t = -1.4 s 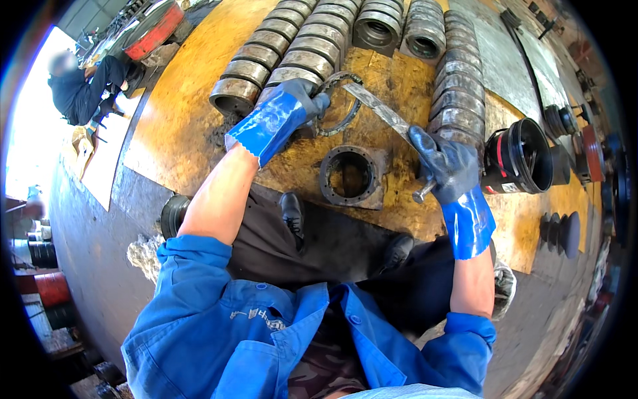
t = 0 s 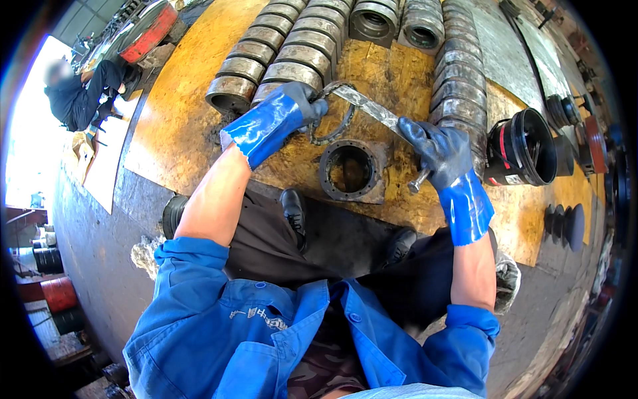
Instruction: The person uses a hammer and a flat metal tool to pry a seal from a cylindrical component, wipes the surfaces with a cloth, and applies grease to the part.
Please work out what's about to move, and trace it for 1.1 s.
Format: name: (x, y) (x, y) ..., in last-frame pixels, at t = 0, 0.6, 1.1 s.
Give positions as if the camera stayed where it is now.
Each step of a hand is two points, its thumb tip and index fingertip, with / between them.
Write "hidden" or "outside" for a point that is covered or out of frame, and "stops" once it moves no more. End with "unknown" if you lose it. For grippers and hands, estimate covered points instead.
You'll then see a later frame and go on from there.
dark metal seal ring: (332, 113) (330, 106) (331, 90)
flat metal scraper blade: (374, 110) (387, 104) (393, 97)
steel bolt: (419, 181) (436, 160) (449, 147)
left hand: (314, 106)/(307, 96) (317, 100)/(302, 108) (319, 88)/(309, 94)
right hand: (426, 146)/(407, 122) (427, 138)/(419, 118) (425, 131)/(421, 117)

